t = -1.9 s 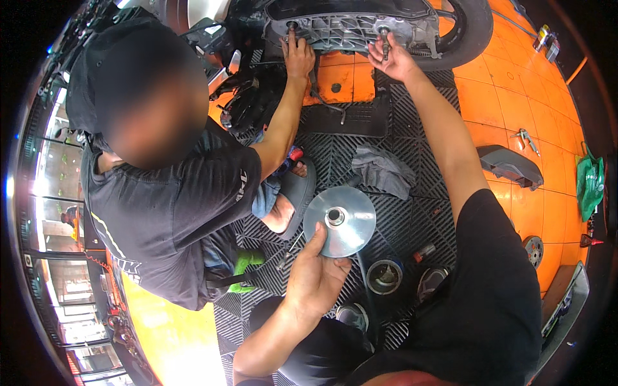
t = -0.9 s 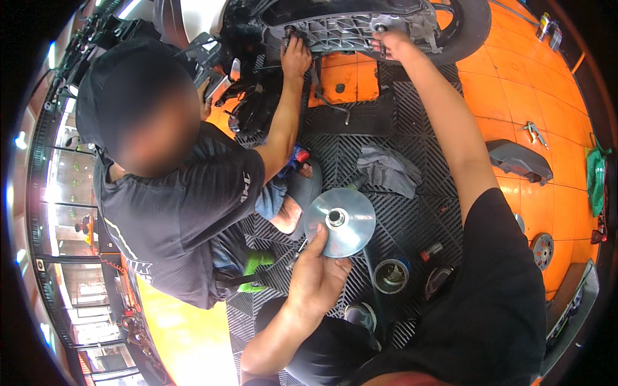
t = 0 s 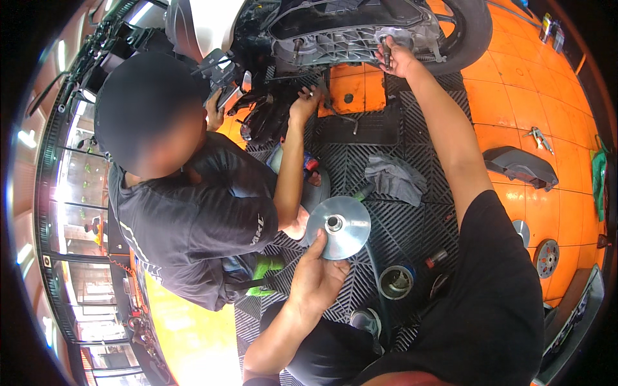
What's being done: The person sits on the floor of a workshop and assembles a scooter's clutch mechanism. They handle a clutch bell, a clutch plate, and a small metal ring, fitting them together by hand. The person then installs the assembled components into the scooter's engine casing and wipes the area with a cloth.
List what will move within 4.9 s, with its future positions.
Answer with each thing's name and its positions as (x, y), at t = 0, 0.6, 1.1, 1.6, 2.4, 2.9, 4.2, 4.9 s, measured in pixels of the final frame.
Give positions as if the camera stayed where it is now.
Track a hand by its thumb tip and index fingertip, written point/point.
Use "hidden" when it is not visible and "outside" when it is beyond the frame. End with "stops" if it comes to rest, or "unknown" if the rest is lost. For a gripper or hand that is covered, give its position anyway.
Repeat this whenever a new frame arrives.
silver conical pulley plate: (338, 227) (338, 225) (314, 222) (317, 233) (311, 216) (313, 217) (314, 215) (302, 237)
left hand: (318, 232)/(331, 227) (317, 230)/(330, 224) (290, 232)/(303, 223) (295, 239)/(304, 231) (294, 222)/(304, 216) (299, 221)/(295, 205) (298, 222)/(308, 216) (284, 247)/(297, 239)
right hand: (385, 37)/(379, 45) (380, 57)/(387, 55) (376, 179)/(372, 175) (424, 288)/(409, 284) (395, 48)/(398, 43) (379, 50)/(387, 53) (383, 40)/(379, 47) (317, 71)/(322, 69)

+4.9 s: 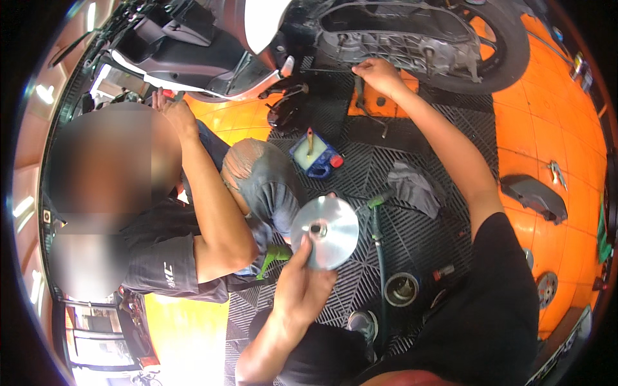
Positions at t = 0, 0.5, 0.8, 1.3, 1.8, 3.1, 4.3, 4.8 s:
silver conical pulley plate: (324, 232) (268, 273) (269, 271) (258, 280) (254, 270) (251, 269) (263, 288) (291, 289)
grey cloth rag: (415, 187) (415, 187) (415, 187) (415, 187) (415, 187) (415, 187) (419, 191) (430, 198)
left hand: (305, 239)/(318, 233) (251, 279)/(262, 269) (253, 285)/(264, 272) (240, 291)/(254, 278) (238, 283)/(248, 272) (237, 278)/(247, 265) (241, 293)/(252, 284) (268, 292)/(282, 282)
right hand: (357, 70)/(362, 69) (340, 40)/(335, 41) (339, 44)/(334, 49) (333, 55)/(338, 58) (339, 39)/(336, 48) (342, 43)/(335, 46) (433, 195)/(445, 192) (441, 201)/(454, 195)

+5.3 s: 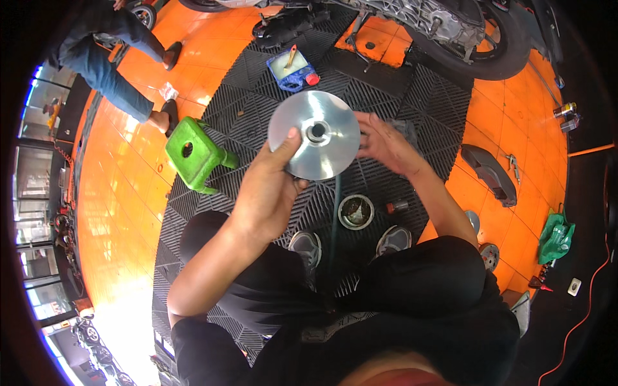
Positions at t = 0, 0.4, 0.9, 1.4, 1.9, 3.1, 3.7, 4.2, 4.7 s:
silver conical pulley plate: (315, 135) (344, 137) (357, 127) (377, 98) (365, 28) outside outside outside outside
left hand: (292, 131)/(306, 129) (333, 131)/(334, 131) (361, 120)/(339, 122) (386, 96)/(359, 89) (362, 31)/(350, 32) outside outside outside outside
right hand: (371, 120)/(351, 117) (362, 141)/(346, 125) (368, 134)/(354, 121) (390, 102)/(383, 91) (372, 32)/(376, 17) outside outside outside outside

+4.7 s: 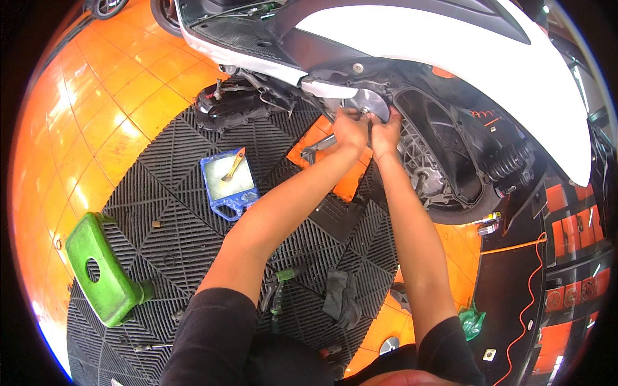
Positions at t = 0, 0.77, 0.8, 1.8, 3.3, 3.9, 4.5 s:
left hand: (369, 116)/(353, 109) (371, 117)/(363, 115) (373, 117)/(364, 115) (367, 110)/(354, 111) (363, 100)/(366, 111) (379, 95)/(364, 110) (361, 98)/(365, 111)
right hand: (375, 113)/(391, 107) (376, 252)/(373, 241) (375, 268)/(372, 258) (408, 340)/(409, 319) (382, 330)/(382, 311) (386, 381)/(386, 355) (373, 384)/(375, 364)

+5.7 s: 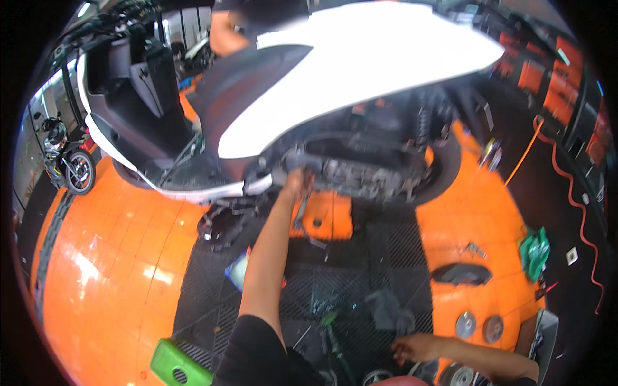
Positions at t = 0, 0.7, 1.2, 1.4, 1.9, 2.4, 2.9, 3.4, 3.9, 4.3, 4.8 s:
grey cloth rag: (390, 311) (390, 311) (387, 307) (380, 303) (374, 248) (326, 264) (336, 250) (310, 234) (307, 241) (299, 207) (300, 188)
left hand: (303, 161)/(313, 168) (308, 161)/(311, 178) (337, 199)/(330, 209) (339, 213)/(325, 219) (378, 241)/(373, 234) (347, 247)/(345, 240) (324, 249)/(323, 238) (320, 261)/(309, 254) (313, 257)/(296, 254) (324, 242)/(311, 240) (325, 235)/(316, 238)
right hand: (399, 356)/(396, 351) (430, 367)/(428, 359) (399, 323)/(407, 306) (386, 308)/(395, 297) (382, 250)/(380, 248) (339, 263)/(339, 263) (323, 238)/(313, 235) (308, 205)/(306, 206) (321, 246)/(325, 241) (315, 182)/(320, 178) (313, 162)/(322, 173)

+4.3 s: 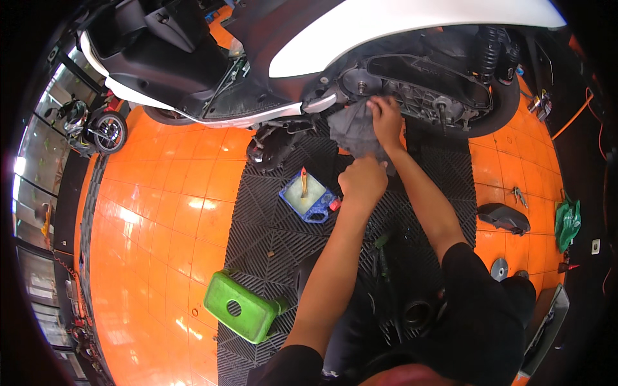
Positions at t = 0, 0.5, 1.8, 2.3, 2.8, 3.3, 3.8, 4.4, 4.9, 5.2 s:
grey cloth rag: (355, 129) (354, 110) (349, 119) (359, 121) (370, 116) (367, 131) (434, 188) (430, 230) stops
left hand: (384, 166)/(370, 164) (386, 159)/(375, 162) (384, 192)/(378, 185) (385, 192)/(379, 187) (400, 199)/(393, 189) (391, 176)/(374, 171) (428, 201)/(419, 182) (436, 245)/(429, 222) (439, 263)/(439, 245) (438, 267)/(440, 252)
right hand: (371, 105)/(375, 101) (366, 84)/(374, 96) (355, 94)/(357, 92) (358, 94)/(360, 94) (366, 86)/(368, 91) (366, 105)/(369, 111) (432, 177)/(431, 182) (476, 263)/(473, 270) (481, 297)/(480, 296) (492, 304)/(494, 302)

